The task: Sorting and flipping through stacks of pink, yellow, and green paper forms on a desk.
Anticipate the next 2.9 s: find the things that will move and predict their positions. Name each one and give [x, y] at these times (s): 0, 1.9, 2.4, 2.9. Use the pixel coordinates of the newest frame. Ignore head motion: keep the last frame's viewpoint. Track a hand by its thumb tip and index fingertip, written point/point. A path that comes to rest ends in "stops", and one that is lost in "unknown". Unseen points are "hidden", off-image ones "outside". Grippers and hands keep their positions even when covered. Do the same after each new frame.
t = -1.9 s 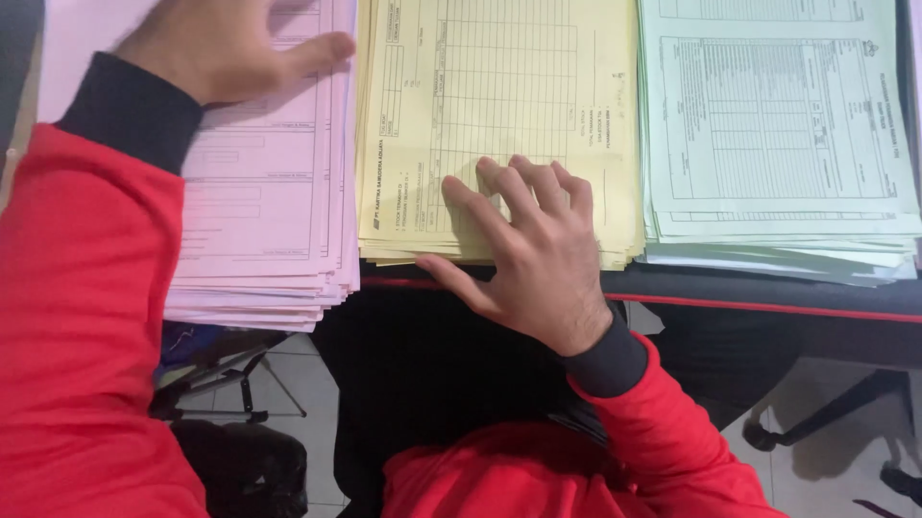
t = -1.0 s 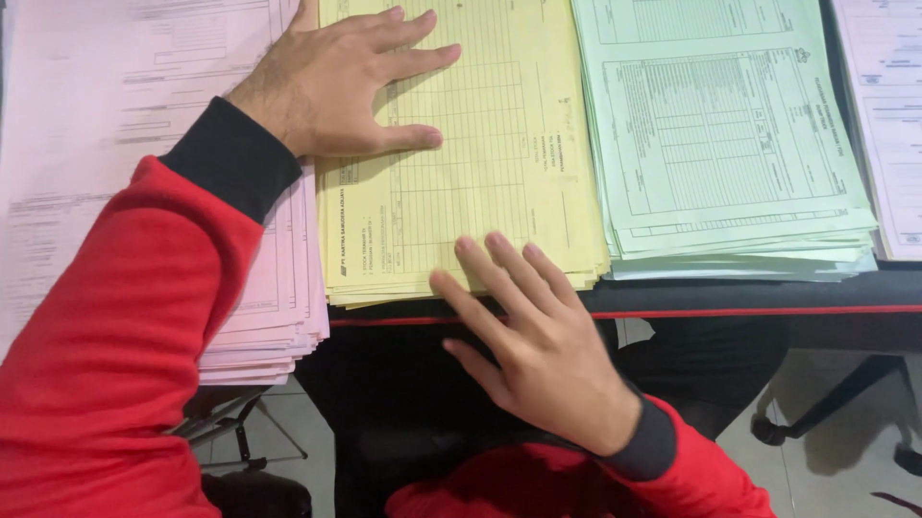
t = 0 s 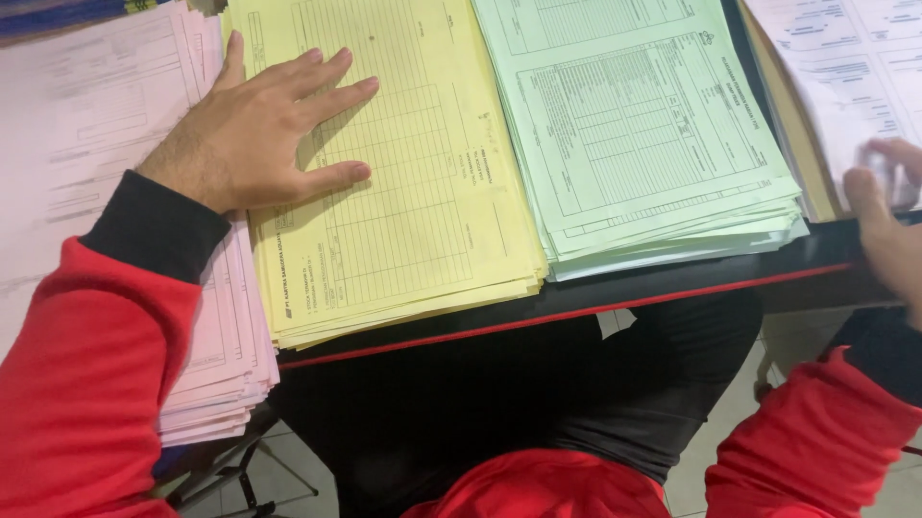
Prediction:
pink four-panel form: [857, 79] [456, 202] [308, 230] [21, 284]
left hand: [368, 179]/[375, 83] [196, 131]/[141, 153] unknown
right hand: [855, 178]/[869, 150] [692, 246]/[704, 191] [665, 226]/[677, 201] [480, 269]/[497, 248]

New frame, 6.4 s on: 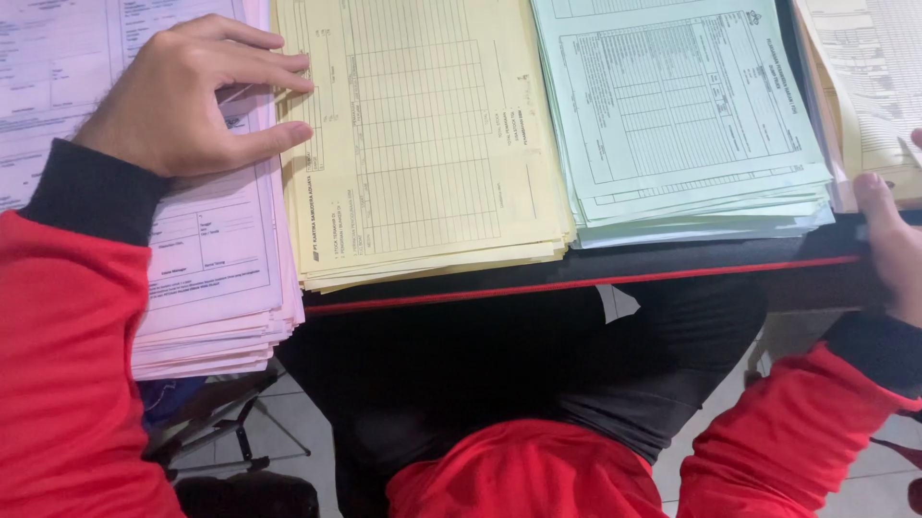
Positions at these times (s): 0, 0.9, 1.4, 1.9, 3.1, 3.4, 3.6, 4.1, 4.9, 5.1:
yellow checklist form with dense grid: [872, 72] [708, 95] [528, 150] [545, 90] [429, 91] [420, 93] [425, 91] [413, 94] stops
pink form with lined sections: hidden [799, 57] [799, 57] [799, 57] [799, 57] [799, 57] [799, 57] [799, 57] [799, 57] [854, 64]
right hand: [872, 170]/[914, 134] [809, 158]/[823, 161] [673, 144]/[687, 135] [752, 149]/[786, 136] [540, 188]/[527, 208] [504, 227]/[501, 215] [478, 239]/[489, 225] [467, 249]/[488, 225] [867, 168]/[862, 231] [862, 166]/[880, 147]

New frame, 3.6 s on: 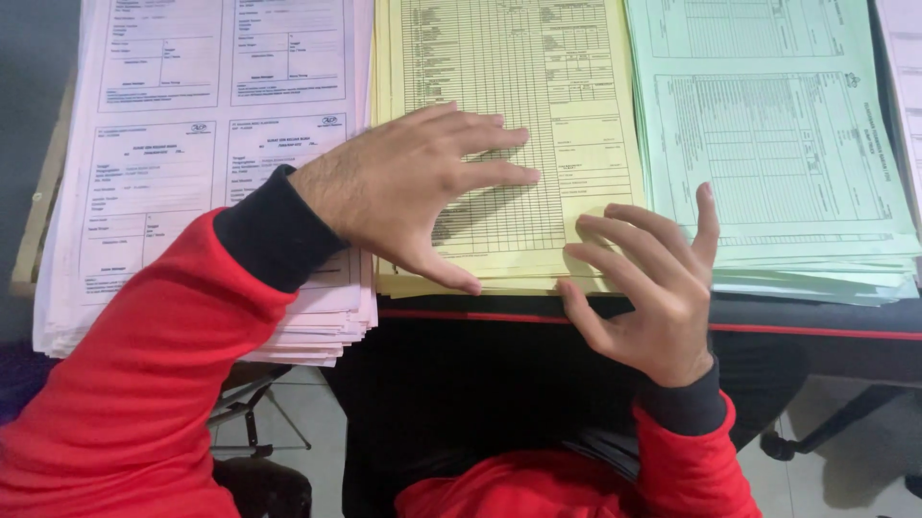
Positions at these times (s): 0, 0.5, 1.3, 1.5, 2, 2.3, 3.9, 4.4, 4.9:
pink form with lined sections: [905, 94] [905, 94] [905, 94] outside outside outside [209, 176] [221, 166] [219, 171]
left hand: [471, 297]/[539, 178] [499, 270]/[538, 173] [475, 204]/[494, 120] [477, 202]/[497, 118] [457, 193]/[494, 116] [454, 191]/[489, 115] [147, 300]/[160, 300] [166, 321]/[189, 282] [199, 317]/[204, 278]
right hand: [557, 271]/[570, 258] [544, 279]/[570, 259] outside outside outside outside [704, 244]/[719, 231] [692, 245]/[698, 229] [691, 249]/[694, 230]

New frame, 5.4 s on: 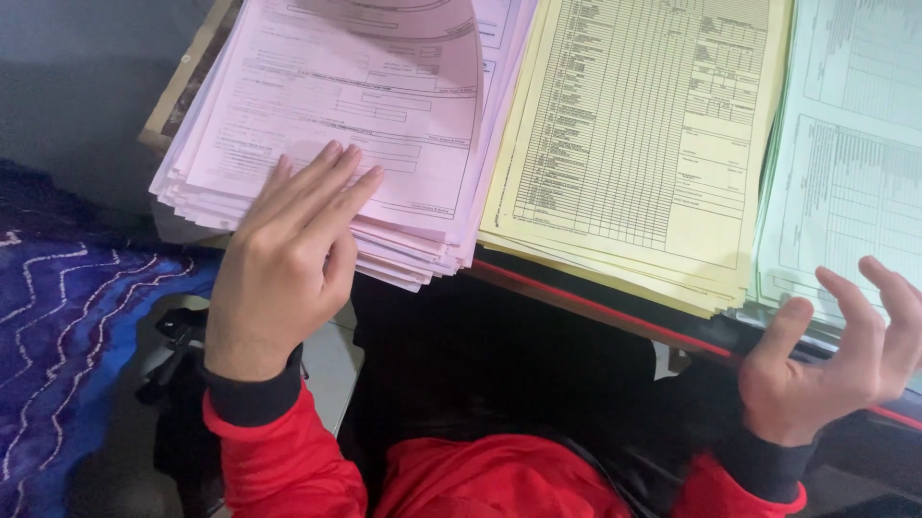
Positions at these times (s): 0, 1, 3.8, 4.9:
pink form with lined sections: [360, 79] [368, 63] hidden [457, 38]
yellow form with bordered table: hidden hidden outside [676, 110]
left hand: [336, 218]/[376, 169] [359, 217]/[389, 194] unknown
right hand: [809, 294]/[816, 278] [400, 297]/[394, 226] outside [622, 199]/[603, 171]

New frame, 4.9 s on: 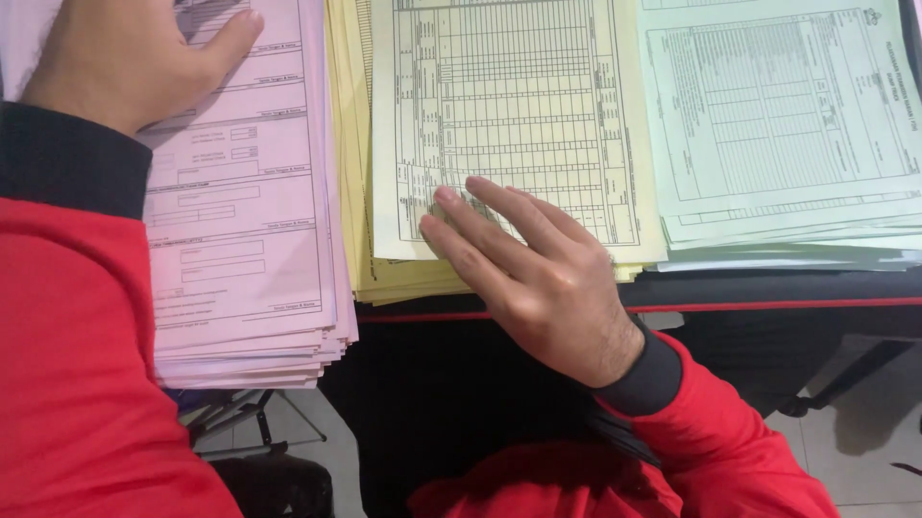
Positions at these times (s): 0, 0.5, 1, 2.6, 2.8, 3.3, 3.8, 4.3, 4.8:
yellow form with bordered table: [511, 94] [480, 96] [436, 113] stops
pink form with lined sections: hidden hidden hidden outside outside outside outside [519, 29] [222, 86]
right hand: [462, 237]/[428, 218] [410, 272]/[395, 219] [415, 282]/[440, 214] outside outside outside outside [585, 190]/[577, 188] [394, 222]/[357, 238]

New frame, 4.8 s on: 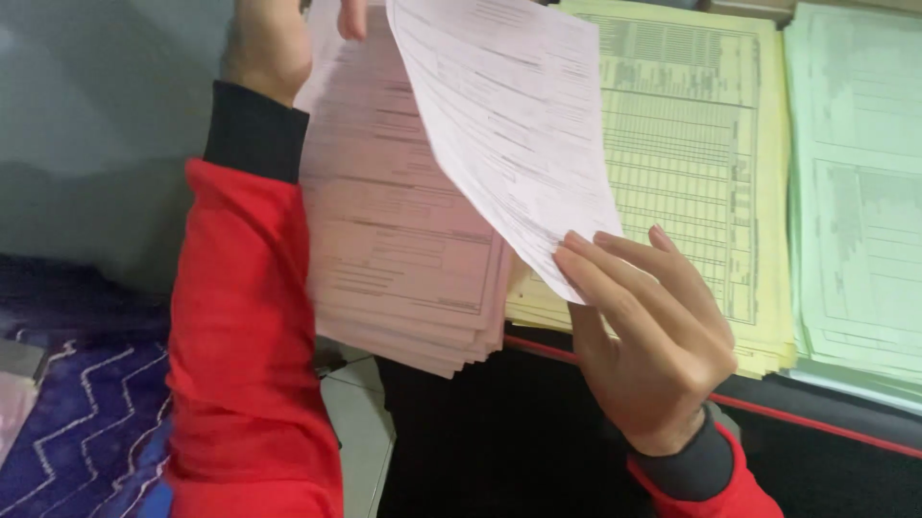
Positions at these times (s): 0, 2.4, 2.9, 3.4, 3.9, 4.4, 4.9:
pink form with lined sections: [511, 129] [357, 148] [335, 161] [408, 170] [376, 192] [326, 197] [351, 187]
right hand: [593, 260]/[558, 265] [270, 279]/[266, 283] [289, 292]/[289, 306] [648, 219]/[644, 227] [597, 241]/[630, 196] [446, 289]/[416, 291] [464, 276]/[435, 254]

